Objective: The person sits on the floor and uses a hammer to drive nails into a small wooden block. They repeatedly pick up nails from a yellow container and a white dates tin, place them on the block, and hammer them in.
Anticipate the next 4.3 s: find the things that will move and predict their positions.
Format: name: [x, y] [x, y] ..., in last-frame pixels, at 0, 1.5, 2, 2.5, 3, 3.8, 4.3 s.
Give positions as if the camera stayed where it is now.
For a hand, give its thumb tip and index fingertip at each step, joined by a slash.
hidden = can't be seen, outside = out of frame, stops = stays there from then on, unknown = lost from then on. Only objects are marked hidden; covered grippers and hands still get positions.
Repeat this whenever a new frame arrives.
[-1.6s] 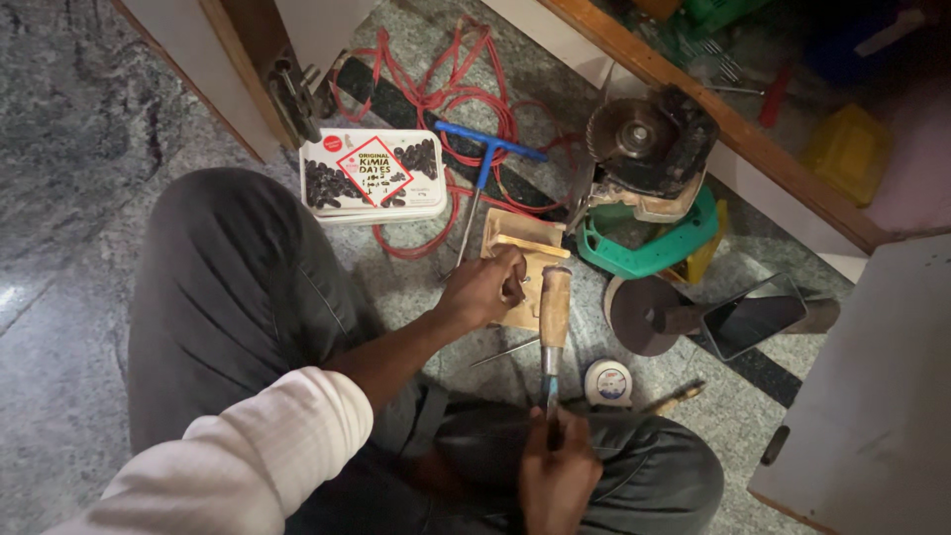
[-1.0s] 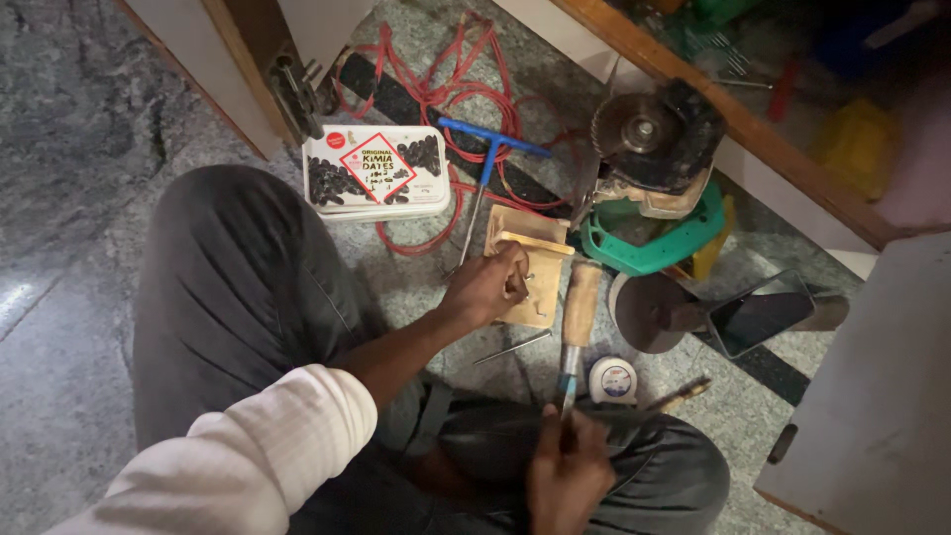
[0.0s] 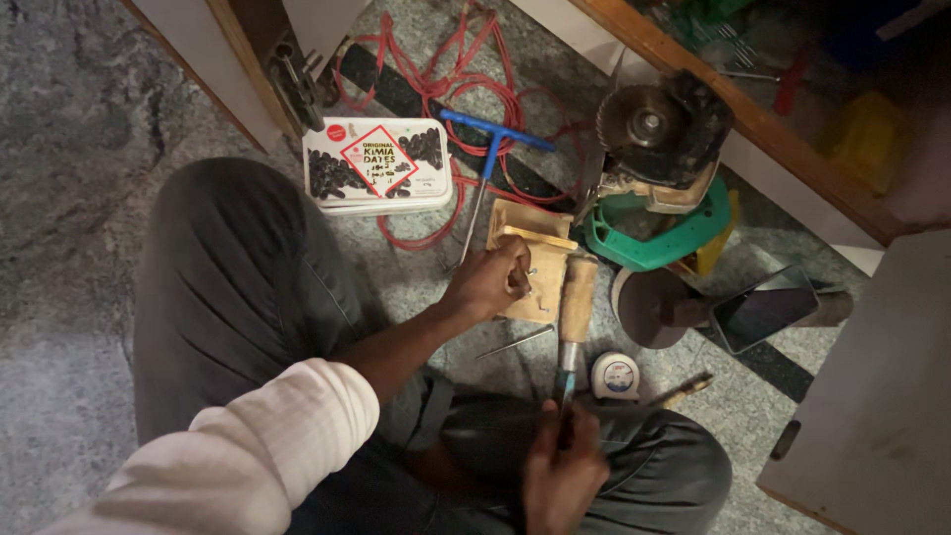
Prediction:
wooden-handled chisel: [571, 342] [572, 340] [564, 349] [593, 369] stops
left hand: [524, 288]/[520, 266] [528, 298]/[522, 270] [529, 294]/[525, 271] [449, 237]/[447, 237] [447, 254]/[443, 256] [509, 276]/[516, 268] [515, 273]/[514, 266]
right hand: [553, 406]/[567, 400] [546, 406]/[558, 393] [548, 405]/[555, 397] [580, 403]/[570, 421] [574, 411]/[568, 403] [571, 407]/[565, 407] [571, 405]/[561, 408]

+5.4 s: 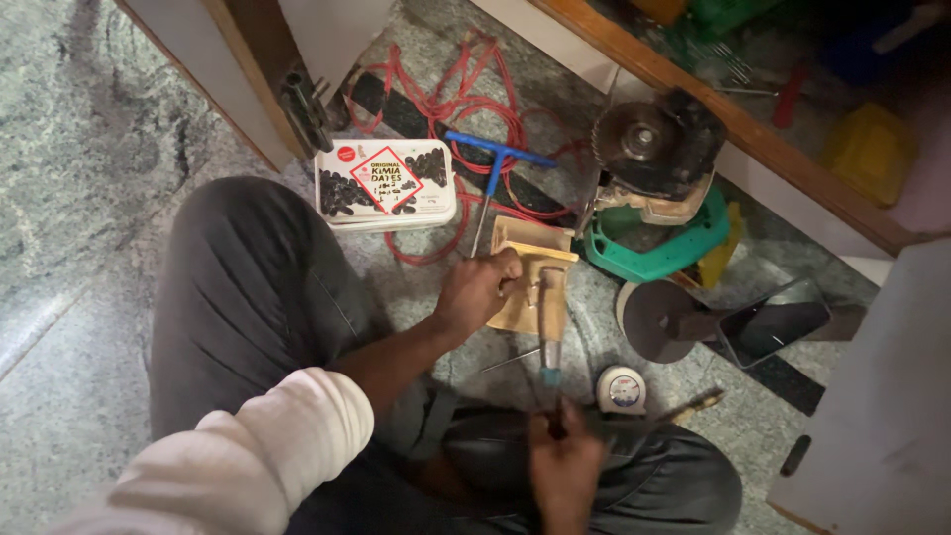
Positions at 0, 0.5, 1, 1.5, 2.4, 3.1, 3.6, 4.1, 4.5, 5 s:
wooden-handled chisel: [550, 349] [541, 338] [537, 336] [536, 338] [556, 332] [590, 347] [591, 371] [599, 369] stops
left hand: [511, 282]/[511, 270] [506, 282]/[508, 260] [505, 279]/[506, 265] [501, 284]/[503, 267] [508, 277]/[499, 264] [478, 236]/[491, 218] [447, 262]/[444, 268] [479, 274]/[472, 266] [504, 283]/[504, 285] [510, 295]/[516, 286]
right hand: [541, 415]/[550, 396] [531, 399]/[549, 378] [531, 401]/[548, 377] [532, 402]/[545, 374] [537, 397]/[550, 379] [572, 415]/[591, 397] [578, 430]/[588, 415] [587, 420]/[579, 417] [585, 416]/[585, 411] [587, 417]/[584, 409]

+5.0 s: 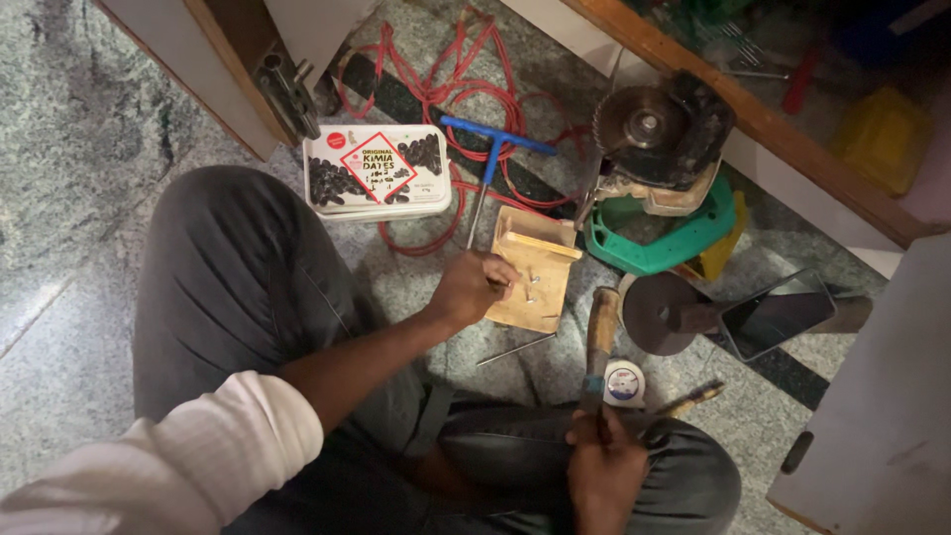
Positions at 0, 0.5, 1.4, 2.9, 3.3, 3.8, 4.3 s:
wooden-handled chisel: [596, 363] [597, 361] [551, 354] [538, 355] [638, 372] [627, 366] [581, 363]
left hand: [508, 290]/[514, 281] [507, 288]/[512, 277] [504, 295]/[510, 271] [507, 301]/[504, 277] [500, 299]/[508, 276] [512, 328]/[511, 312] [515, 295]/[525, 289]
right hand: [585, 415]/[582, 407] [588, 418]/[582, 406] [549, 418]/[564, 399] [539, 421]/[545, 398] [608, 428]/[600, 419] [598, 423]/[592, 415] [571, 414]/[569, 407]

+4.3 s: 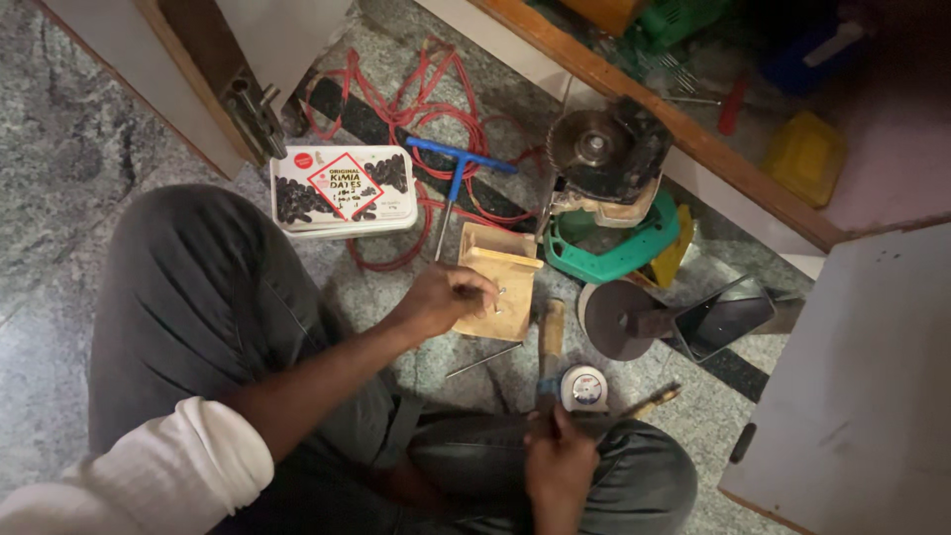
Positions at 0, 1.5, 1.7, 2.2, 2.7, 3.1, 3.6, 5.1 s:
wooden-handled chisel: [550, 369] [550, 360] [546, 358] [540, 352] [533, 353] [528, 354] [531, 353] [574, 382]
small metal hook nail: [492, 300] [513, 279] [515, 274] [513, 279] [510, 282] [509, 279] hidden [530, 311]
left hand: [484, 304]/[493, 298] [506, 294]/[516, 266] [507, 298]/[511, 266] [507, 296]/[505, 264] [507, 294]/[500, 271] [507, 294]/[499, 273] [508, 294]/[500, 270] [432, 281]/[426, 286]
right hand: [541, 418]/[539, 412] [537, 413]/[535, 408] [535, 415]/[545, 401] [529, 412]/[549, 395] [527, 412]/[544, 393] [523, 415]/[538, 396] [523, 406]/[533, 391] [564, 430]/[555, 423]

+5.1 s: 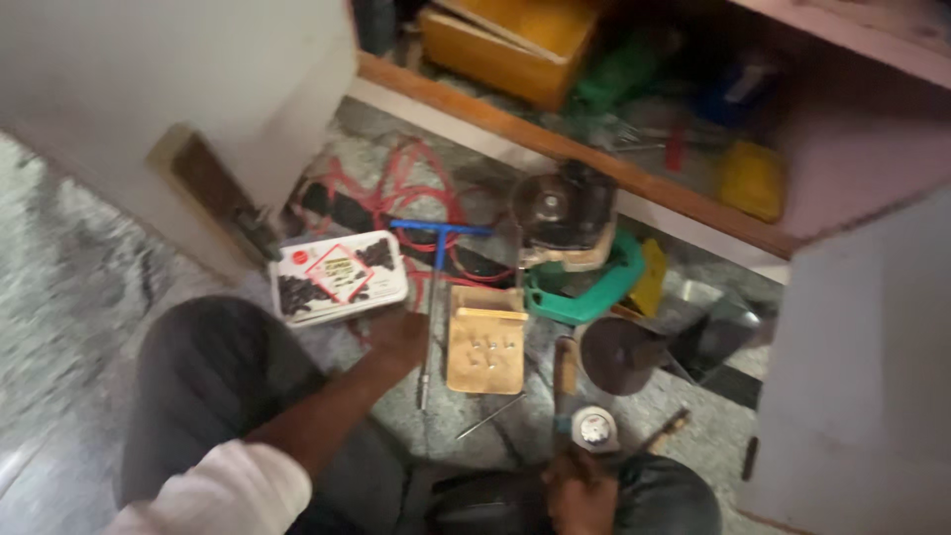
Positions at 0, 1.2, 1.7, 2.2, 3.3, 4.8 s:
wooden-handled chisel: [563, 404] [554, 401] [561, 407] [557, 399] [560, 401] [530, 409]
small metal hook nail: hidden [474, 326] [465, 312] [491, 335] [492, 357] [492, 349]
left hand: [419, 328]/[415, 334] [463, 336]/[481, 326] [473, 322]/[477, 312] [494, 342]/[496, 331] [484, 363]/[493, 349] [482, 353]/[487, 320]
right hand: [560, 453]/[551, 448] [550, 434]/[548, 431] [558, 445]/[554, 442] [552, 448]/[545, 446] [553, 466]/[546, 465] [522, 474]/[535, 453]

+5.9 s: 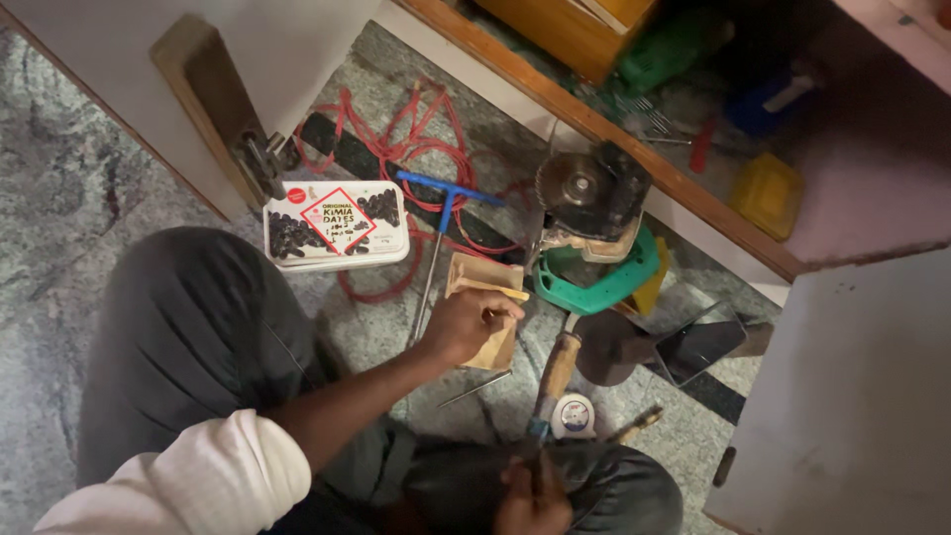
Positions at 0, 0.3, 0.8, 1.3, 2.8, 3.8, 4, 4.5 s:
wooden-handled chisel: [545, 404] [547, 406] [546, 404] [546, 404] [519, 398] [514, 395] [529, 399] [540, 420]
small metal hook nail: [513, 315] [511, 338] [504, 336] [503, 336] [505, 340] [505, 335] [505, 338] [510, 353]
left hand: [512, 322]/[521, 315] [502, 346]/[514, 337] [495, 339]/[503, 334] [494, 341]/[500, 336] [500, 344]/[500, 328] [500, 336]/[500, 326] [498, 341]/[500, 325] [483, 334]/[498, 321]
right hand: [525, 467]/[530, 444] [525, 467]/[526, 448] [525, 466]/[527, 448] [522, 464]/[529, 445] [494, 464]/[511, 436] [491, 460]/[507, 438] [506, 460]/[510, 446] [539, 446]/[538, 446]

